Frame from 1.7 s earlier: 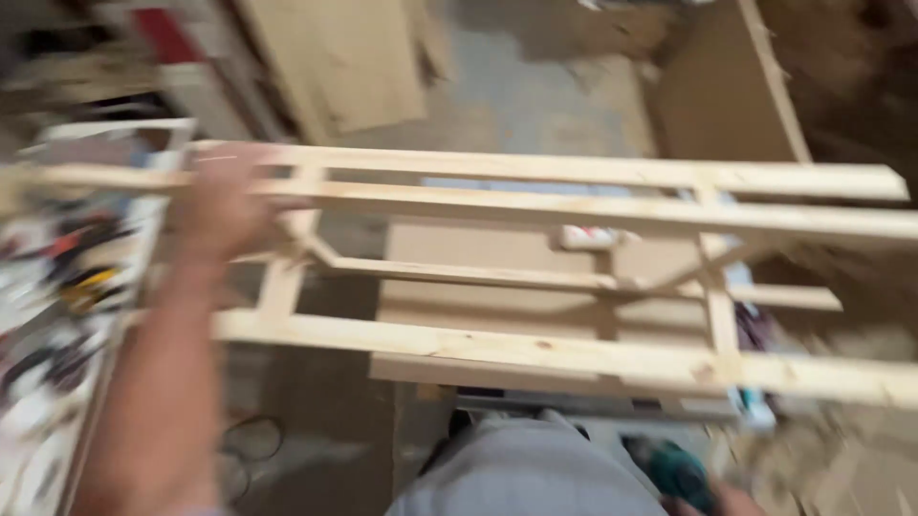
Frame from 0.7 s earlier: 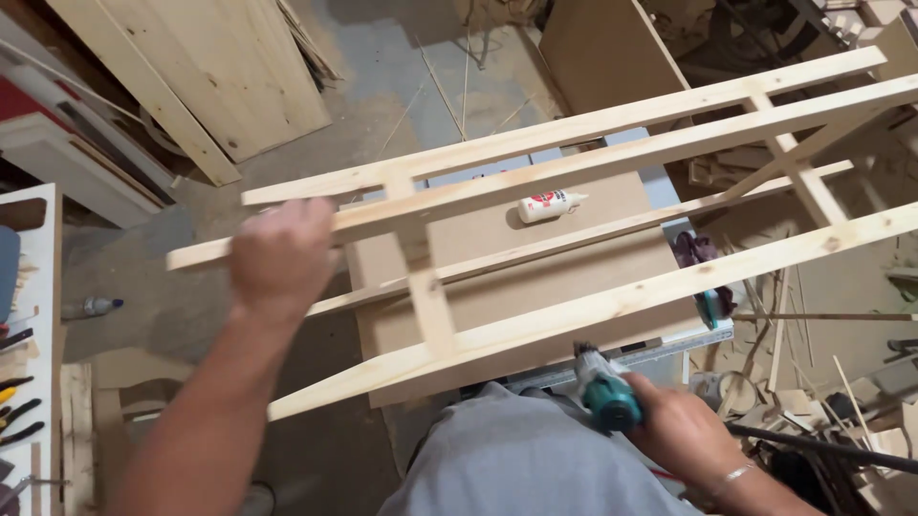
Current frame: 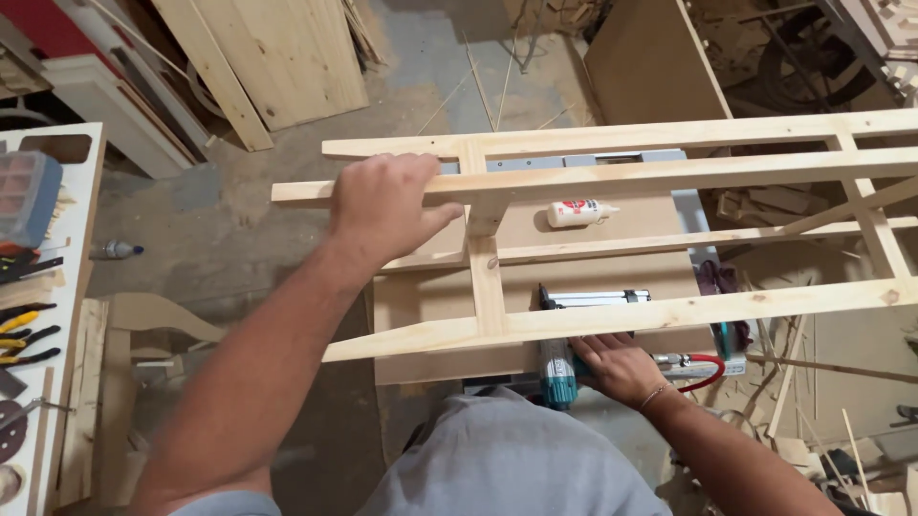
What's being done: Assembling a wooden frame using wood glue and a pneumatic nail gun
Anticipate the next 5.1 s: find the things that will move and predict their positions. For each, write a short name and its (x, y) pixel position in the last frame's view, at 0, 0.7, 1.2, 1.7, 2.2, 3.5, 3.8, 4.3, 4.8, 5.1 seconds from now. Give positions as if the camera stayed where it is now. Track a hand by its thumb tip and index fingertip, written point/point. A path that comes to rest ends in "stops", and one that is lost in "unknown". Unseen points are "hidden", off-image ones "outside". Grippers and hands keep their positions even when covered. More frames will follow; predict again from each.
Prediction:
long pine wooden frame: (681, 222) (672, 214) (674, 208) (676, 210) (671, 207) (673, 207) (674, 208) stops
teal pneumatic nail gun: (585, 348) (581, 343) (706, 398) (659, 271) (582, 56) (587, 59) (590, 62) (604, 71) (609, 79) (614, 96)
left hand: (452, 217)/(428, 186) (475, 204)/(439, 187) (504, 194)/(444, 187) (471, 204)/(448, 182) (486, 216)/(451, 189) (491, 221)/(450, 191) (495, 218)/(452, 188) (497, 217)/(447, 191) (497, 217)/(446, 186) (495, 220)/(448, 197)
right hand: (576, 375)/(570, 336) (587, 380)/(571, 335) (730, 436)/(719, 393) unknown

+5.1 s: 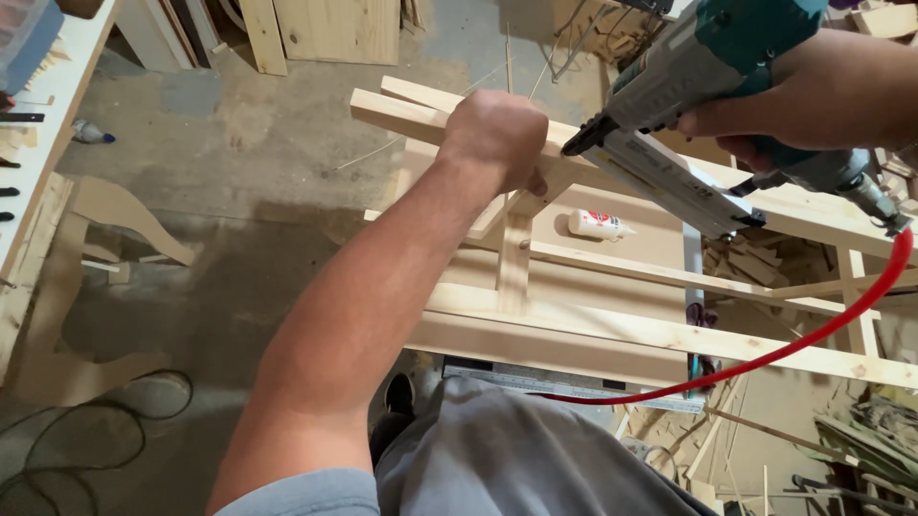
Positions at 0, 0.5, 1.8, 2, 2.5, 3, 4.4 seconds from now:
teal pneumatic nail gun: (729, 107) (729, 117) (674, 403) (642, 375) (585, 332) (600, 328) (600, 328)
left hand: (547, 203)/(505, 166) (545, 207)/(505, 162) (548, 182)/(500, 143) (549, 182)/(503, 144) (529, 182)/(504, 142) (530, 83)/(526, 80) (551, 311)/(527, 237)
right hand: (687, 129)/(725, 159) (682, 137)/(739, 176) (647, 431)/(654, 386) (622, 388)/(628, 359) (569, 362)/(579, 331) (598, 378)/(609, 345) (701, 347)/(704, 308)

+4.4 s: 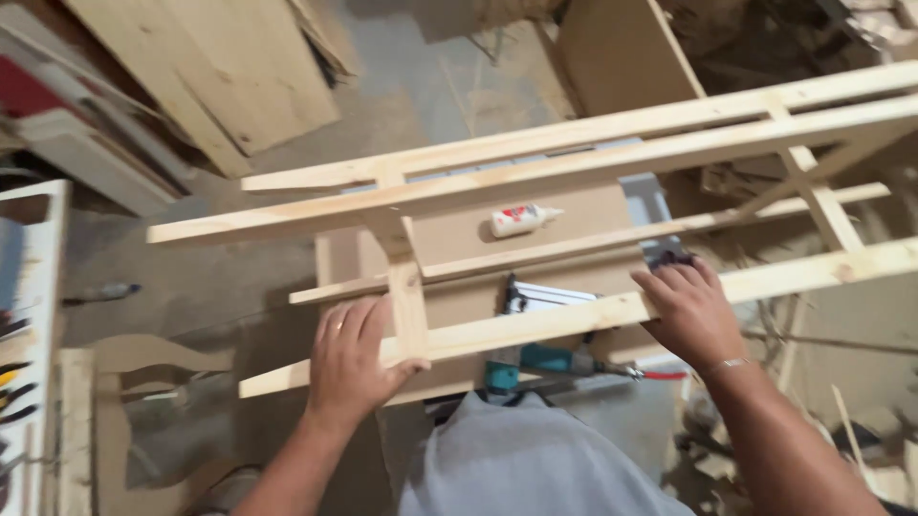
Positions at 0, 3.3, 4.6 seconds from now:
long pine wooden frame: (602, 215) (539, 199) (603, 225)
teal pneumatic nail gun: (538, 341) outside hidden
right hand: (652, 317)/(636, 278) outside (704, 285)/(708, 279)

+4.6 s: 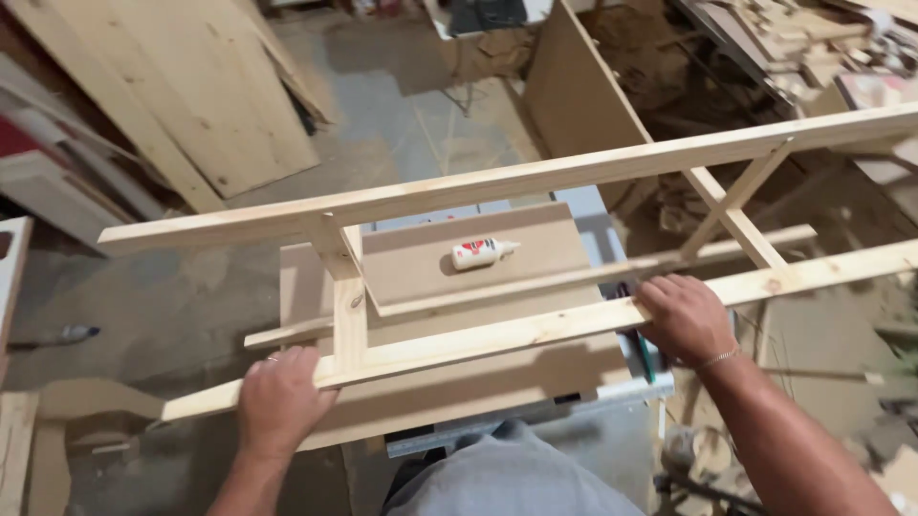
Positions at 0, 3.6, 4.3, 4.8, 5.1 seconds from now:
long pine wooden frame: (552, 258) (472, 268) stops
jar of yellow wood filler: hidden (250, 469) (460, 408) (494, 410) (469, 424)
round white jar lid: hidden (170, 494) (410, 404) (344, 412) (326, 409)
teal-handled knife: (640, 341) (321, 431) (502, 407) (530, 399) (508, 404)
left hand: (328, 386)/(311, 371) (201, 476)/(211, 470) (424, 397)/(425, 411) (313, 405)/(334, 409) (379, 430)/(354, 399)
right hand: (639, 310)/(641, 305) (308, 443)/(295, 428) (469, 440)/(461, 383) (519, 425)/(479, 433) (492, 444)/(460, 397)

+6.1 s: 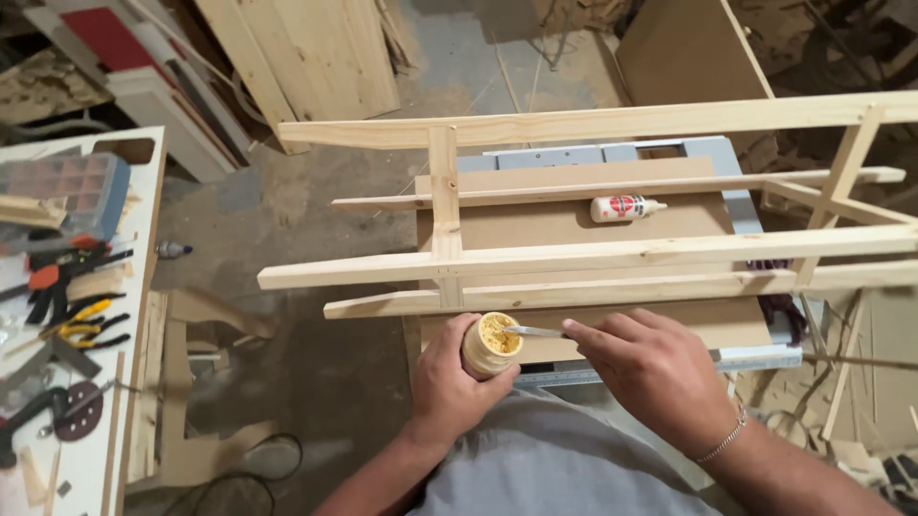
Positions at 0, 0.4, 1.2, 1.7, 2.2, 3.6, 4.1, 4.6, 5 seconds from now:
jar of yellow wood filler: (492, 344) (477, 343) (485, 327) (497, 300) (472, 284) stops
teal-handled knife: (556, 334) (528, 333) (536, 297) (551, 177) (497, 137) (495, 135) (487, 136) (498, 153) (489, 150)
left hand: (512, 366)/(479, 319) (495, 358)/(462, 317) (506, 346)/(468, 303) (531, 313)/(481, 280) (497, 302)/(460, 252) stops
right hand: (583, 346)/(565, 330) (557, 350)/(537, 328) (557, 305)/(545, 297) (581, 192)/(561, 175) (521, 137)/(504, 130) (520, 130)/(500, 132) (518, 143)/(492, 136) (552, 175)/(502, 152) (521, 161)/(492, 149)

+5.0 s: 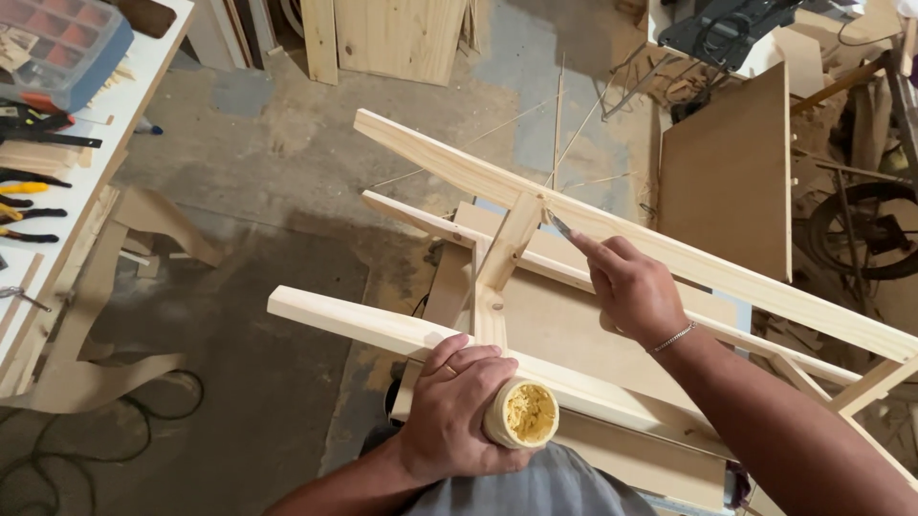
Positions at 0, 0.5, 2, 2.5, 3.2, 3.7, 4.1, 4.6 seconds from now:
teal-handled knife: (568, 234) (566, 241) (586, 203) (588, 219) (583, 225) (581, 226) (581, 225) (576, 235)
right hand: (596, 260)/(574, 235) (593, 269)/(573, 245) (614, 201)/(591, 201) (600, 226)/(586, 219) (604, 227)/(585, 223) (601, 227)/(586, 223) (611, 227)/(589, 221) (612, 243)/(581, 230)

